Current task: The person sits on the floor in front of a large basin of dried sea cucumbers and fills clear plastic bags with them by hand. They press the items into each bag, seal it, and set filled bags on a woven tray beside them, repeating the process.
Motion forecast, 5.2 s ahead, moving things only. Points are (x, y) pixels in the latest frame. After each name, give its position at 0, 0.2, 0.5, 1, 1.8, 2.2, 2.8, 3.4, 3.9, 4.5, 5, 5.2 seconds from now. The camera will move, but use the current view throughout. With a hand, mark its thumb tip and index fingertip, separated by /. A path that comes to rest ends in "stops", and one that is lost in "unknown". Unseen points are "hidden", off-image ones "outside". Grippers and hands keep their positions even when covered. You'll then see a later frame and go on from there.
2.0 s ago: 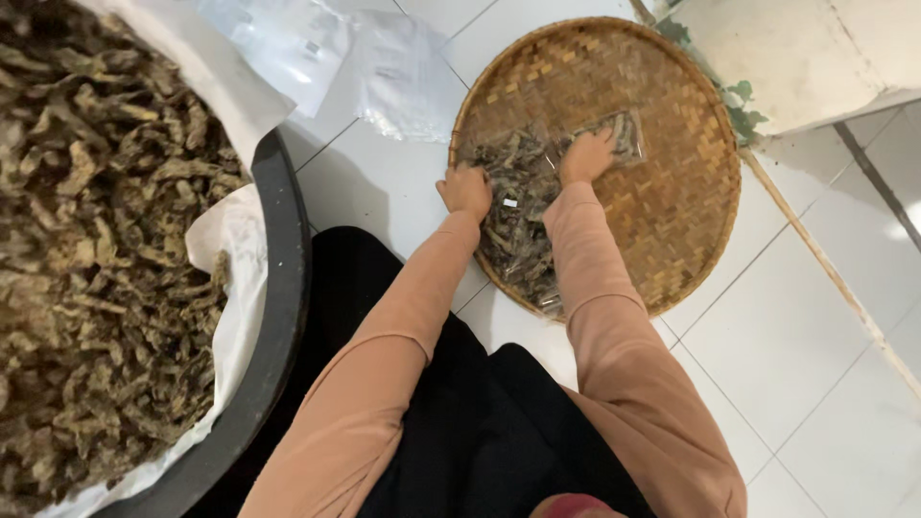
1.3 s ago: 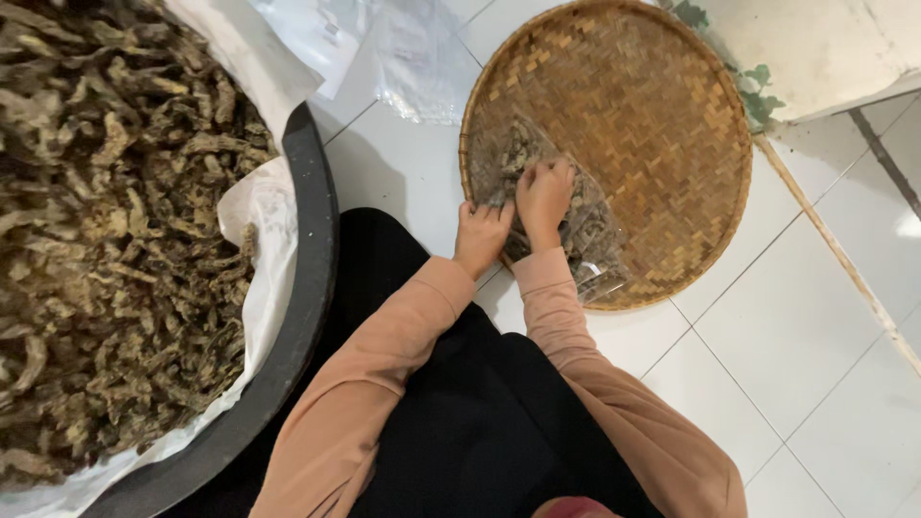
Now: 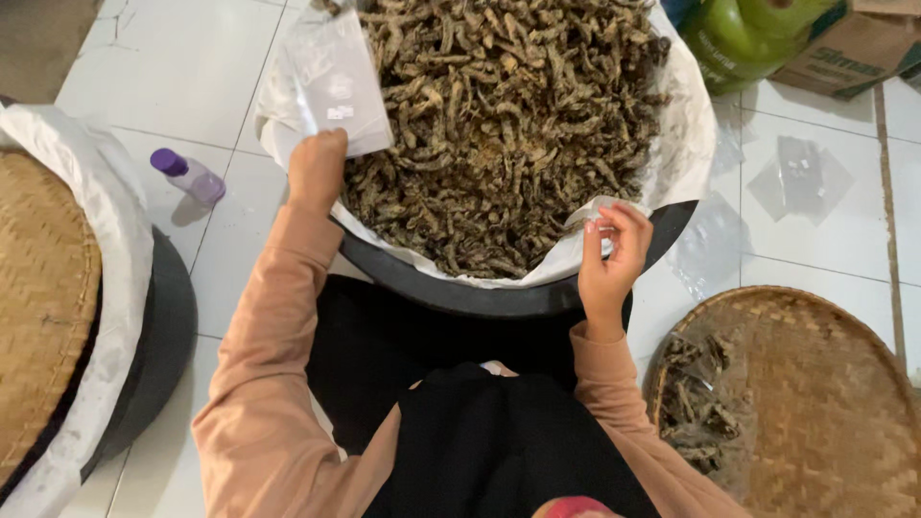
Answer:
clear plastic bag: (338, 82) (342, 86) (382, 73) (432, 48) (438, 52) (539, 36) (481, 148) (469, 85) (501, 79) (506, 86) (512, 93) (521, 105)
handful of dried sea cucumbers: hidden hidden hidden hidden hidden hidden hidden hidden (631, 21) (619, 39) (624, 44) (593, 68)
left hand: (340, 144)/(342, 135) (343, 112)/(339, 118) (417, 87)/(406, 92) (465, 66)/(454, 78) (474, 78)/(438, 34) (537, 123)/(545, 80) (458, 84)/(432, 37) (370, 87)/(445, 59) (411, 105)/(457, 121) (421, 112)/(469, 107) (427, 106)/(471, 104) (438, 110)/(479, 118)
right hand: (591, 223)/(602, 208) (583, 209)/(593, 195) (517, 181)/(517, 165) (498, 103)/(487, 86) (497, 124)/(495, 76) (542, 82)/(556, 29) (456, 156)/(453, 101) (499, 61)/outside (614, 36)/outside (618, 58)/(621, 31) (614, 73)/(603, 33) (582, 96)/(557, 63)

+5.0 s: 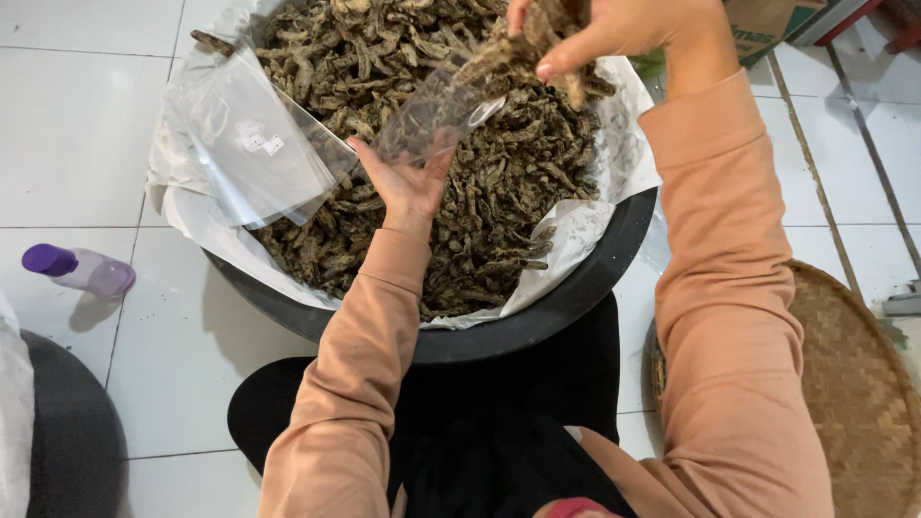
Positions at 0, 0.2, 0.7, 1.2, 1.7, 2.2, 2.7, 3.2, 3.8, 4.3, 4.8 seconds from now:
clear plastic bag: (436, 112) (447, 123) (433, 117) (428, 120) (433, 115) (422, 120) (423, 118) (392, 98) (416, 119) (453, 134) (457, 139)
handful of dried sea cucumbers: (544, 43) (518, 72) (459, 103) (420, 139) (419, 133) (415, 125) (420, 119) (393, 112) hidden hidden hidden
dried sea cucumber piece: hidden hidden hidden hidden hidden hidden hidden hidden (527, 87) (524, 159) (521, 132)
left hand: (348, 140)/(396, 130) (361, 142)/(407, 143) (358, 152)/(403, 129) (359, 159)/(399, 130) (343, 139)/(391, 112) (350, 126)/(368, 106) (368, 110)/(383, 103) (327, 133)/(352, 105) (366, 142)/(392, 124) (414, 152)/(437, 140) (405, 152)/(434, 138)
right hand: (540, 74)/(520, 35) (513, 102)/(479, 72) (473, 78)/(463, 55) (455, 84)/(450, 76) (488, 105)/(489, 92) (474, 145)/(474, 134) (466, 134)/(458, 120) (458, 126)/(477, 72) (529, 76)/(529, 66) (524, 125)/(521, 110) (525, 123)/(517, 107)

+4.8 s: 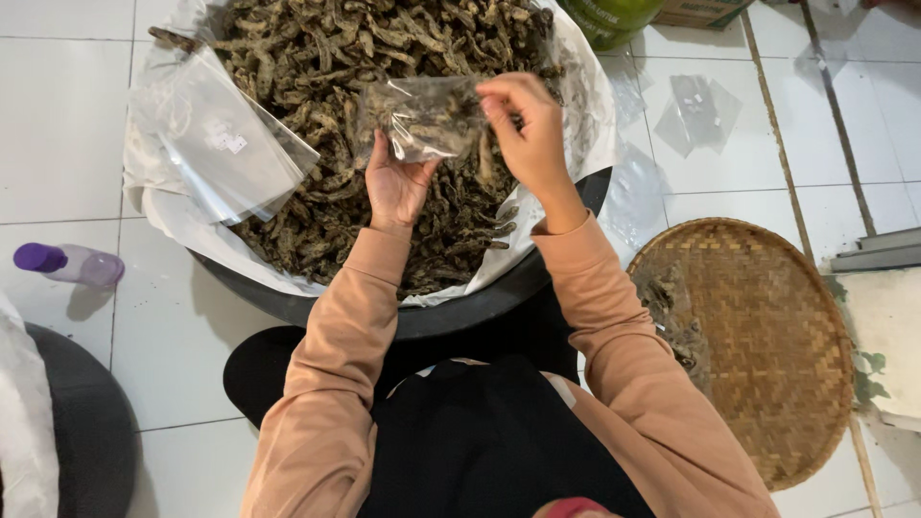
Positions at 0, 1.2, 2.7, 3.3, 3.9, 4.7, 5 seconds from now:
clear plastic bag: (423, 119) (399, 121) (601, 158) (722, 321) (656, 315) stops
clear plastic bag with white label: hidden hidden hidden hidden hidden (319, 158) (370, 117)
left hand: (375, 132)/(403, 115) (375, 123)/(405, 112) (605, 188)/(623, 199) (683, 337)/(683, 346) (292, 204)/(272, 150) (282, 157)/(313, 176) (402, 172)/(388, 162)
right hand: (486, 106)/(477, 90) (452, 124)/(433, 102) (616, 221)/(629, 177) (690, 330)/(738, 331) (670, 284)/(689, 286) (485, 234)/(484, 217) (443, 257)/(433, 223)

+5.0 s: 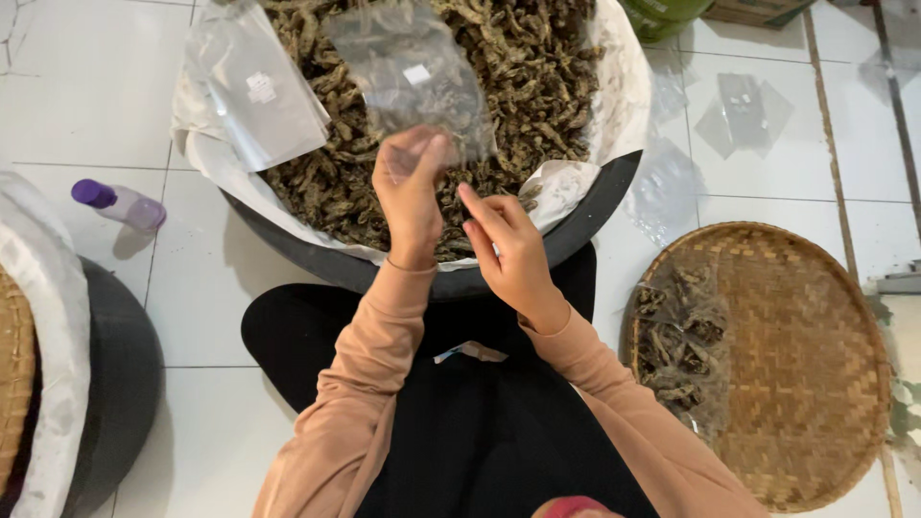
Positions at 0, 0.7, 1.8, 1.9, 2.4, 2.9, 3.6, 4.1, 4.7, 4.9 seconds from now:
clear plastic bag with white label: (410, 83) (573, 124) (348, 193) (370, 185) (405, 151) (425, 140) (431, 139) (418, 139) (409, 146) (420, 144)
handful of dried sea cucumbers: hidden hidden hidden hidden (470, 134) (545, 64) (466, 110) (453, 123) (409, 149) (420, 144)
left hand: (436, 141)/(423, 130) (538, 244)/(561, 199) (257, 207)/(294, 188) (285, 192)/(327, 181) (331, 158)/(376, 154) (348, 154)/(396, 145) (354, 169)/(400, 136) (346, 172)/(389, 139) (340, 175)/(390, 131) (342, 169)/(394, 131)
right hand: (467, 224)/(460, 188) (557, 197)/(588, 143) (436, 153)/(480, 90) (435, 158)/(470, 97) (462, 155)/(466, 113) (528, 88)/(543, 35) (476, 134)/(463, 89) (492, 109)/(476, 94) (476, 206)/(470, 163) (483, 174)/(481, 151)

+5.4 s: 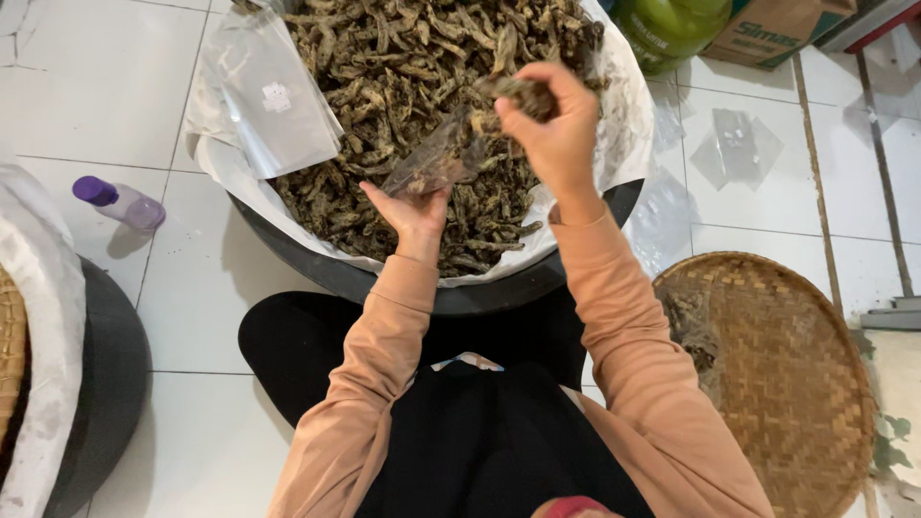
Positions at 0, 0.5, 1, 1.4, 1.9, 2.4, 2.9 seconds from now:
clear plastic bag with white label: (435, 158) (438, 158) (430, 164) (444, 136) (436, 131) (417, 128) (429, 134)
small handful of dried sea cucumbers: (524, 96) (482, 144) (462, 174) hidden hidden hidden hidden
left hand: (361, 184)/(407, 150) (365, 185)/(411, 150) (370, 172)/(392, 144) (382, 132)/(404, 118) (387, 114)/(412, 102) (363, 136)/(399, 117) (385, 138)/(408, 118)
right hand: (492, 106)/(502, 92) (479, 138)/(480, 126) (482, 186)/(491, 164) (503, 193)/(495, 180) (473, 170)/(471, 149) (495, 176)/(498, 169) (482, 177)/(489, 176)

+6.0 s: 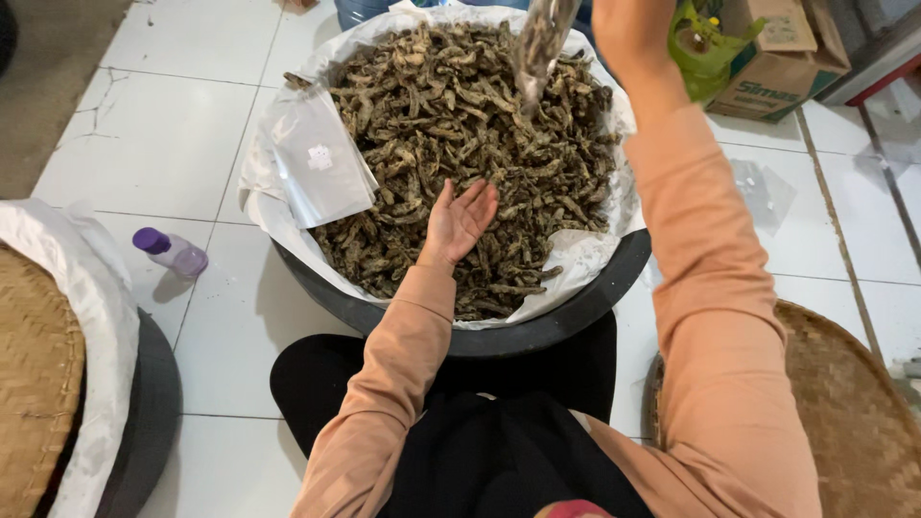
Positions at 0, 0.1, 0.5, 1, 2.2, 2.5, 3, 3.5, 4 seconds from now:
clear plastic bag with white label: hidden (521, 62) (485, 187) (449, 178) (553, 199) (681, 250) (729, 326) (729, 318) (745, 327)
left hand: (446, 174)/(486, 175) (429, 175)/(488, 175) (414, 178)/(455, 172) (399, 180)/(416, 168) (506, 190)/(535, 185) (644, 229)/(676, 230) (696, 297)/(730, 306) (684, 292)/(716, 301) (746, 313)/(756, 327)

